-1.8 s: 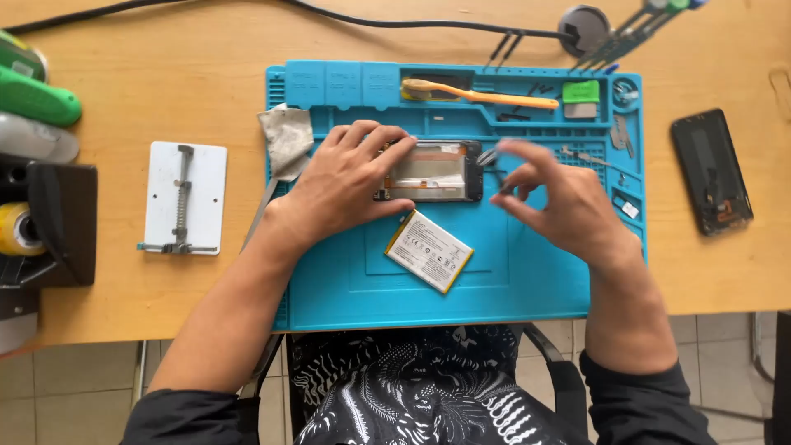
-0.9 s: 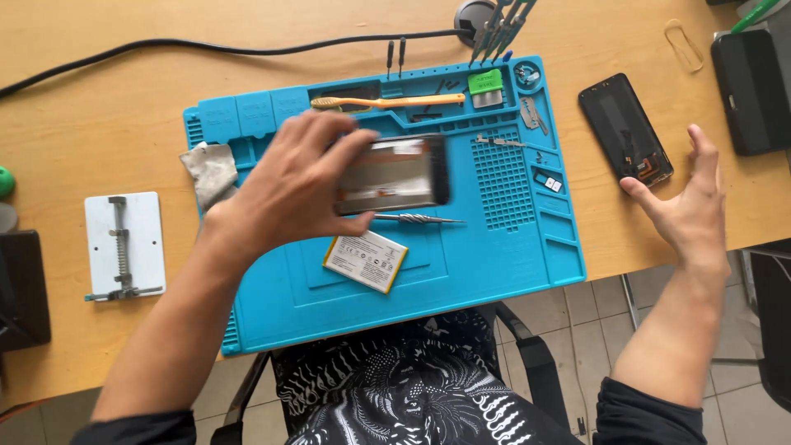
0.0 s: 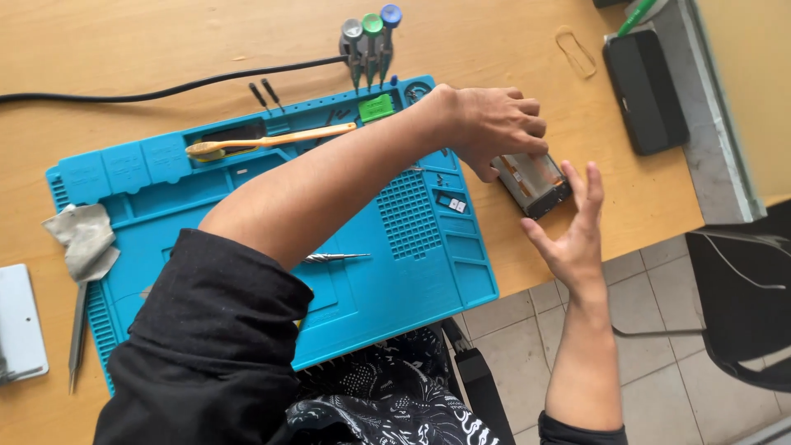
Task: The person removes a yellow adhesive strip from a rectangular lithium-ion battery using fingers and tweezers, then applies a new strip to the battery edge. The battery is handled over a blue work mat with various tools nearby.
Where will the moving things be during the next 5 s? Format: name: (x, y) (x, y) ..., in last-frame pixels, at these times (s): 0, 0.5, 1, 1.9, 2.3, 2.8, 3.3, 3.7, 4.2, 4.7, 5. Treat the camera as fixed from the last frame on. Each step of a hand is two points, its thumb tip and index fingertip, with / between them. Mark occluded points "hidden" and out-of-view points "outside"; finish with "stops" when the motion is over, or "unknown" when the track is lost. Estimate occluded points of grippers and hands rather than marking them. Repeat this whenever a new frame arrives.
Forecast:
opened smartphone chassis: (525, 167) (499, 174) stops
silver battery with yellow edges: (275, 302) (275, 302) (278, 300) (254, 164) (268, 169) (264, 186) (249, 223) (252, 216) (257, 213) (256, 221) (262, 225)
metal precision screwdriver: (329, 257) (329, 257) (321, 247) (308, 256) stops
left hand: (488, 168)/(531, 151) (421, 201)/(448, 146) (272, 335)/(249, 281) (221, 213)/(193, 154) (218, 211)/(206, 162) (170, 199)/(201, 173) (203, 214)/(181, 192) (201, 206)/(182, 180) (203, 207)/(177, 183) (192, 208)/(174, 197) (192, 211)/(182, 213)
right hand: (517, 220)/(595, 161) (499, 237)/(562, 176) (299, 281)/(261, 241) (261, 175)/(270, 187) (289, 176)/(279, 167) (286, 190)/(279, 168) (246, 241)/(228, 197) (253, 230)/(233, 195) (262, 226)/(247, 192) (258, 233)/(239, 201) (264, 232)/(247, 209)

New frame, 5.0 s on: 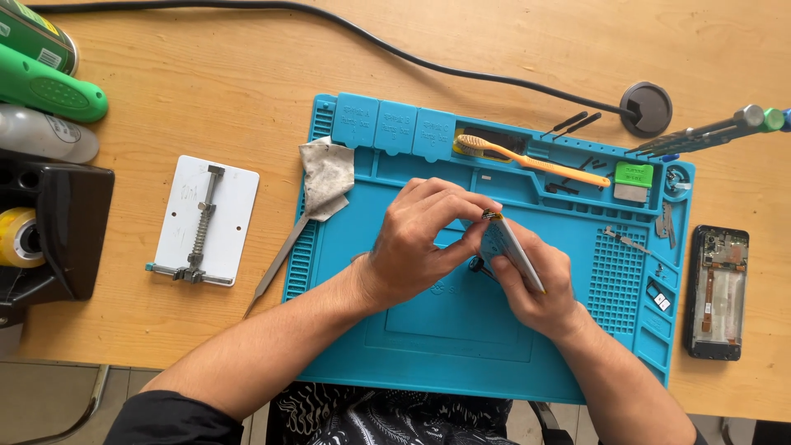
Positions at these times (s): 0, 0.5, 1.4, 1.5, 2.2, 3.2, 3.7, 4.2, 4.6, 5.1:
silver battery with yellow edges: (509, 251) (519, 241) (512, 246) (513, 247) (562, 433) (547, 442) (512, 412) (522, 438) outside outside
left hand: (485, 218)/(489, 220) (484, 216)/(485, 218) (482, 213)/(494, 203) (482, 213)/(495, 205) outside outside (488, 430)/(482, 396) (445, 438)/(448, 412) outside/(471, 439) (486, 429)/(479, 413)
right hand: (501, 256)/(494, 226) (502, 242)/(491, 217) (500, 252)/(487, 216) (501, 252)/(489, 216) outside/(533, 414) (547, 442)/(552, 391) outside/(612, 402) outside/(498, 384) outside/(505, 414) outside/(510, 431)

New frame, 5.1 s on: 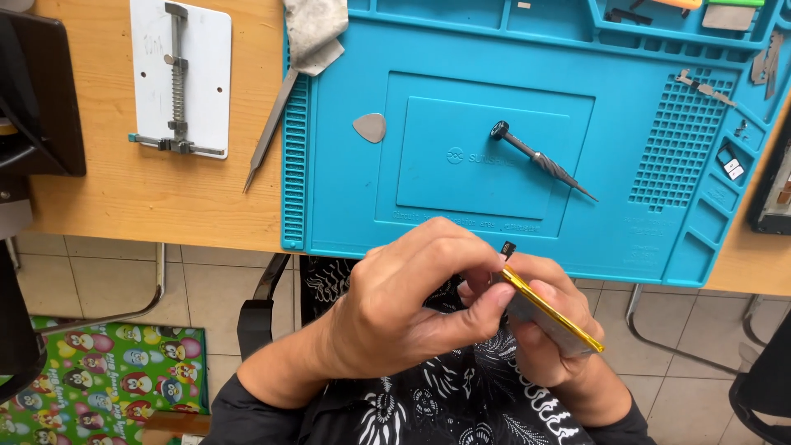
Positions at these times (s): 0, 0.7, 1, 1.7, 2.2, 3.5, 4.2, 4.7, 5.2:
silver battery with yellow edges: (548, 315) (539, 298) (546, 297) (548, 289) (552, 274) (579, 286) (566, 293) (577, 300) (578, 288)
left hand: (508, 281)/(501, 264) (487, 251)/(480, 251) (501, 255)/(485, 250) (506, 250)/(519, 223) (521, 231)/(529, 206) (541, 246)/(547, 221) (548, 258)/(515, 247) (535, 245)/(522, 242) (536, 252)/(530, 239)
right hand: (537, 326)/(536, 291) (526, 311)/(513, 261) (530, 310)/(525, 260) (513, 318)/(536, 231) (514, 303)/(565, 211) (573, 297)/(541, 264) (548, 306)/(566, 235) (560, 323)/(548, 230) (560, 320)/(573, 229)

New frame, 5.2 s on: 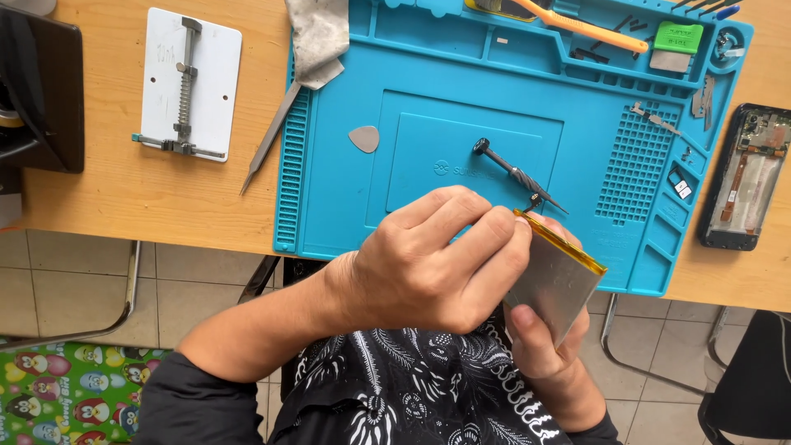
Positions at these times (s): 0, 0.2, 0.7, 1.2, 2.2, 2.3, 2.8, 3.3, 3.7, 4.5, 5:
silver battery with yellow edges: (551, 277) (541, 285) (540, 288) (560, 300) (542, 304) (547, 305) (540, 311) (521, 296) (511, 289) (391, 217) (296, 216)
left hand: (516, 234)/(510, 229) (534, 228)/(504, 238) (497, 296)/(483, 252) (515, 309)/(493, 267) (498, 270)/(508, 251) (490, 290)/(499, 264) (493, 319)/(482, 291) (459, 290)/(459, 253) (484, 254)/(492, 249) (373, 242)/(368, 222) (315, 239)/(291, 202)
right hand: (537, 313)/(547, 232) (526, 313)/(537, 235) (541, 314)/(539, 258) (607, 313)/(566, 254) (583, 344)/(544, 274) (588, 332)/(555, 266) (591, 319)/(541, 269) (559, 304)/(516, 261) (538, 297)/(486, 261) (527, 218)/(514, 150) (315, 112)/(275, 102)

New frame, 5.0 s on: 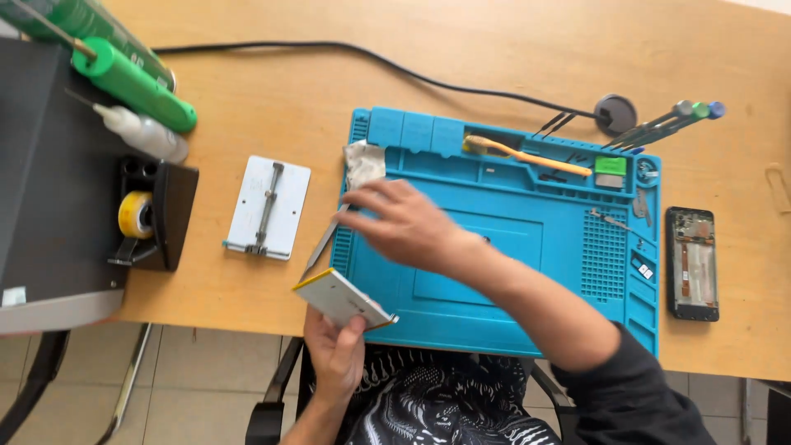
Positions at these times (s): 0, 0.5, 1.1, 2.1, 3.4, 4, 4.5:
silver battery with yellow edges: (342, 300) (321, 334) (450, 290) (444, 267) (438, 276) stops
long metal tweezers: (323, 244) (315, 169) (602, 278) (589, 266) (559, 289) stops
left hand: (358, 318)/(339, 290) (339, 341)/(257, 312) (440, 285)/(426, 253) (469, 292)/(461, 254) (452, 289)/(454, 265) stops
right hand: (362, 222)/(337, 217) (329, 171)/(319, 166) (590, 277)/(582, 266) (532, 259)/(534, 257) (502, 279)/(504, 275) stops

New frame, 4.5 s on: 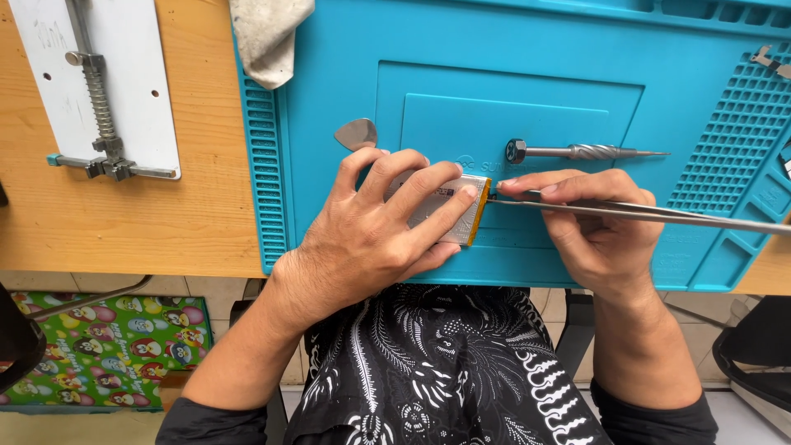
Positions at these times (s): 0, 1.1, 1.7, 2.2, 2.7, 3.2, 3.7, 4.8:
long metal tweezers: (643, 214) (625, 219) (636, 222) (634, 221) (636, 225) (604, 264) (593, 300) (652, 314)
left hand: (460, 225)/(465, 189) (459, 225)/(465, 189) (459, 224)/(466, 188) (458, 226)/(464, 189) (459, 225)/(465, 188) (470, 224)/(471, 184) (488, 195)/(493, 189) (474, 167)/(477, 171)
right hand: (548, 201)/(551, 196) (546, 208)/(550, 192) (570, 210)/(583, 194) (565, 204)/(570, 202) (567, 207)/(574, 201) (548, 227)/(543, 232) (550, 268)/(545, 261) (613, 286)/(607, 279)

